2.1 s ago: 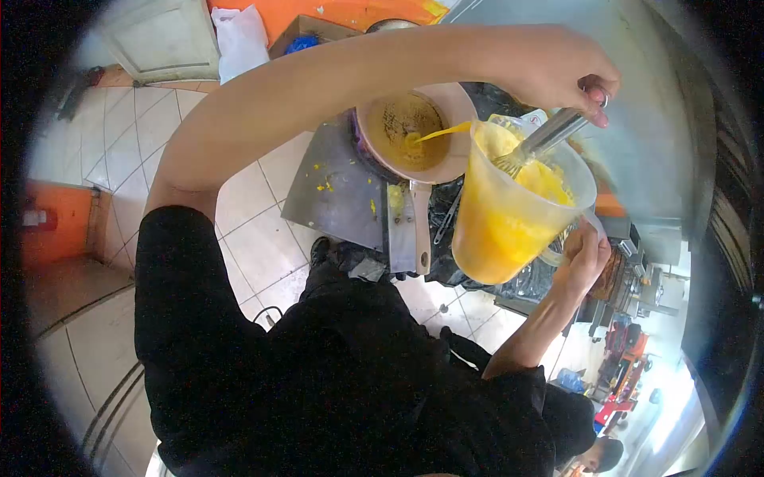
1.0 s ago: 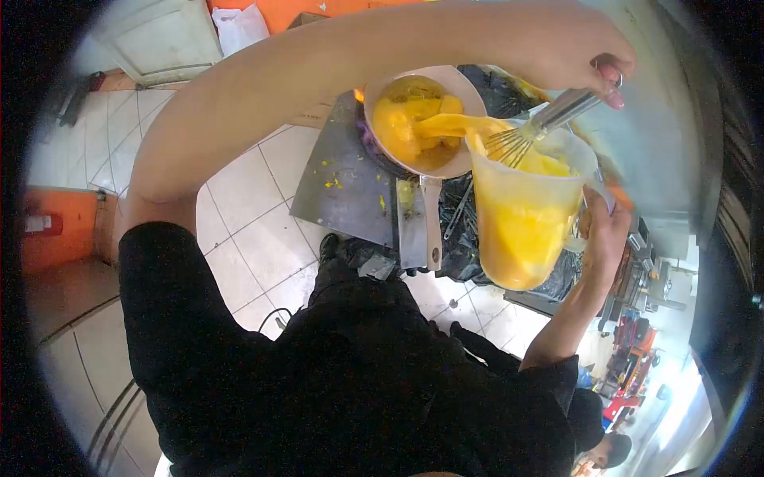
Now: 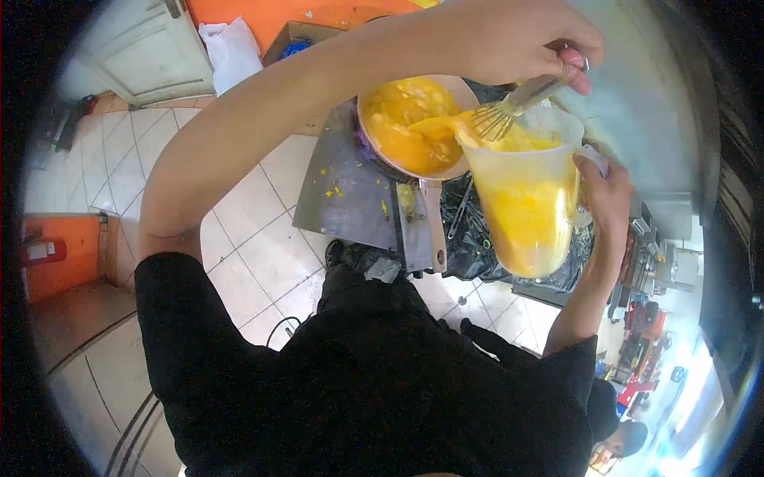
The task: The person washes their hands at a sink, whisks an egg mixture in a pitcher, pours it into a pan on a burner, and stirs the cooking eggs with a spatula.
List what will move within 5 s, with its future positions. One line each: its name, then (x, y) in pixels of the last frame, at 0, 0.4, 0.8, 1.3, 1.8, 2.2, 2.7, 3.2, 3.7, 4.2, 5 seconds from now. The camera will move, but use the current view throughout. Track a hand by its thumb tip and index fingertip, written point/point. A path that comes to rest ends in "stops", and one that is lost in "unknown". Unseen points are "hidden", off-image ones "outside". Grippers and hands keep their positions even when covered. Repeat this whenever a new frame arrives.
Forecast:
translucent plastic pitcher: (525, 191) (527, 190) (532, 188) (527, 184) (538, 175) (563, 183) (583, 214) (563, 217) (545, 207) (545, 216) (545, 216)
metal whisk: (519, 101) (532, 102) (534, 99) (527, 93) (556, 98) (596, 132) (599, 207) (567, 221) (565, 227) (576, 239) (569, 227)
slotted metal spatula: hidden hidden hidden hidden hidden hidden (477, 182) (477, 182) (477, 182) (477, 182) (521, 180)
left hand: (572, 63)/(555, 56) (572, 59)/(557, 53) (567, 56)/(551, 50) (561, 53)/(543, 46) (596, 70)/(575, 48) (647, 123)/(639, 106) (633, 207)/(631, 200) (580, 227)/(580, 220) (566, 242)/(571, 234) (577, 274)/(588, 260) (477, 237)/(495, 231)
right hand: (581, 157)/(578, 164) (579, 150)/(578, 159) (578, 140)/(578, 147) (575, 131)/(576, 141) (602, 173)/(601, 188) (610, 202)/(606, 222) (589, 244)/(586, 250) (559, 243)/(560, 244) (550, 242)/(547, 243) (454, 238)/(464, 223) (513, 216)/(521, 207)

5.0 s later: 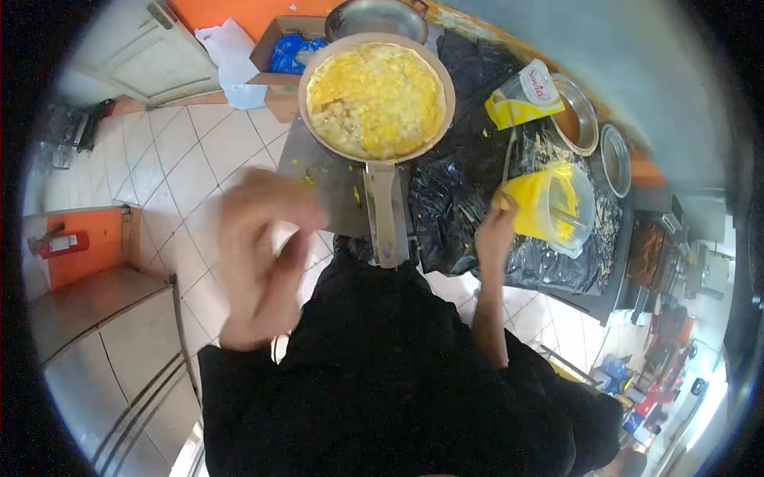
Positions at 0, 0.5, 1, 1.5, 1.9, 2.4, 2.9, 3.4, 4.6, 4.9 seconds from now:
slotted metal spatula: (509, 161) (415, 78) (400, 124) (409, 109) (400, 97) (381, 110) (394, 120) (388, 96) (393, 116) (384, 101)
left hand: (313, 241)/(306, 236) (400, 240)/(403, 248) (399, 233)/(400, 233) (391, 238)/(395, 233) (334, 286)/(331, 257) outside outside (310, 251)/(315, 250) (354, 234)/(373, 238) (382, 224)/(398, 226)
right hand: (497, 205)/(509, 194) (442, 116)/(443, 106) (429, 155)/(427, 150) (429, 134)/(427, 129) (429, 125)/(425, 123) (419, 126)/(415, 121) (438, 129)/(437, 126) (423, 117)/(421, 115) (431, 124)/(426, 121) (421, 114)/(418, 112)

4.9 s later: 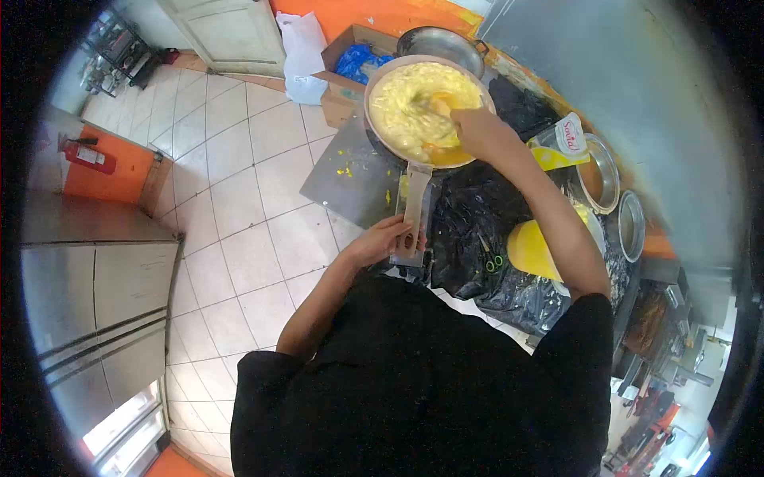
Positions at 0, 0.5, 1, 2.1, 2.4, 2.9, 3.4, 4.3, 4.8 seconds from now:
slotted metal spatula: (437, 112) (450, 131) (449, 115) (453, 114) (457, 129) (446, 109) (434, 129) (453, 129) (427, 73)
right hand: (466, 127)/(463, 127) (475, 138)/(472, 138) (476, 133)/(472, 132) (475, 135)/(470, 132) (479, 139)/(472, 136) (471, 133)/(469, 129) (469, 138)/(465, 137) (491, 138)/(490, 135) (462, 86)/(461, 80)

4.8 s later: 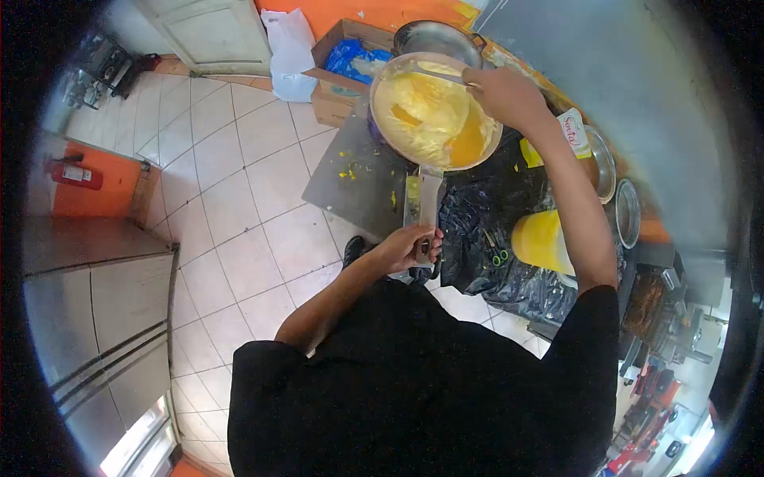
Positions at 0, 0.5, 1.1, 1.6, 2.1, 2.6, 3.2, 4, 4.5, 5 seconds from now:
slotted metal spatula: (439, 75) (473, 128) (452, 149) (465, 111) (458, 122) (451, 134) (451, 155) (490, 114) (504, 133) (471, 112)
left hand: (432, 227)/(439, 236) (434, 230)/(439, 237) (434, 232)/(439, 240) (433, 231)/(439, 240) (416, 235)/(417, 235) (154, 441)/(98, 402) (168, 224)/(161, 228) (290, 228)/(292, 234) (293, 243)/(294, 248) (291, 239)/(293, 244)
right hand: (476, 90)/(474, 82) (511, 143)/(508, 138) (476, 189)/(471, 175) (485, 124)/(485, 123) (491, 122)/(487, 115) (482, 157)/(476, 149) (473, 186)/(474, 181) (538, 124)/(537, 118) (541, 148)/(541, 143) (502, 132)/(502, 127)

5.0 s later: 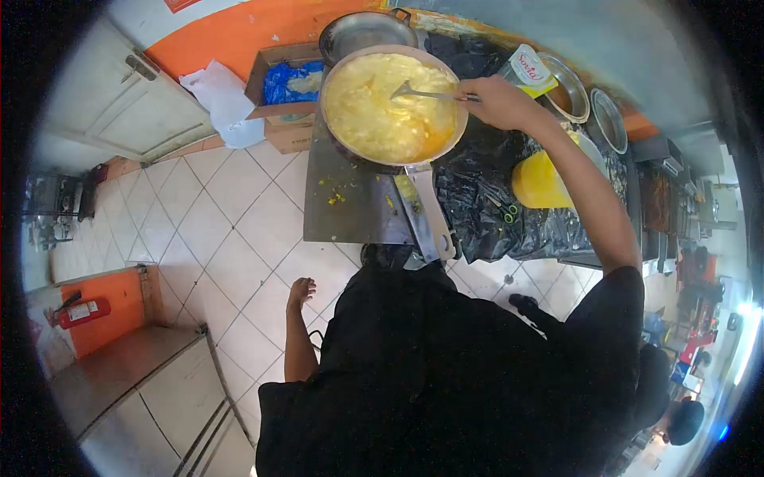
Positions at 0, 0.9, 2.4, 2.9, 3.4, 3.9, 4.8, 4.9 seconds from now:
slotted metal spatula: (430, 95) (421, 142) (384, 94) (419, 88) (470, 102) (401, 84) (390, 139) (379, 133)
right hand: (469, 103)/(466, 97) (457, 172)/(449, 160) (412, 119)/(412, 117) (435, 114)/(438, 113) (481, 131)/(482, 132) (419, 120)/(419, 114) (440, 158)/(436, 158) (421, 158)/(419, 158)

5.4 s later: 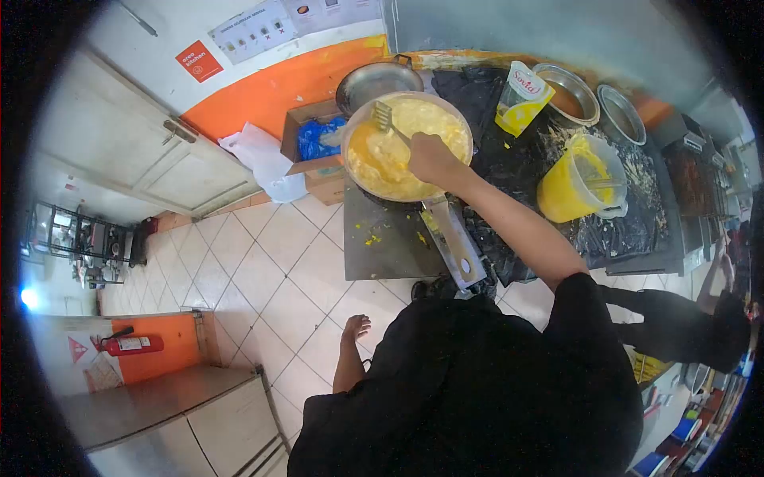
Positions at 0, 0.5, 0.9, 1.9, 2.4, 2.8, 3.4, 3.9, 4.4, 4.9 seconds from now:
slotted metal spatula: (398, 132) (435, 123) (471, 168) (453, 133) (443, 154) (458, 180) (408, 141) (451, 158) (447, 185) (409, 154)
left hand: (363, 316)/(367, 318) (365, 316)/(371, 322) (424, 276)/(432, 284) (460, 261)/(471, 264) (464, 256)/(475, 256) (461, 253)/(472, 252) (459, 253)/(465, 254) stops
right hand: (415, 155)/(418, 153) (453, 145)/(455, 144) (505, 161)/(508, 158) (476, 135)/(478, 134) (478, 147)/(480, 145) (488, 180)/(490, 181) (427, 149)/(427, 150) (482, 151)/(480, 152) (477, 192)/(477, 192) (433, 169)/(432, 170)

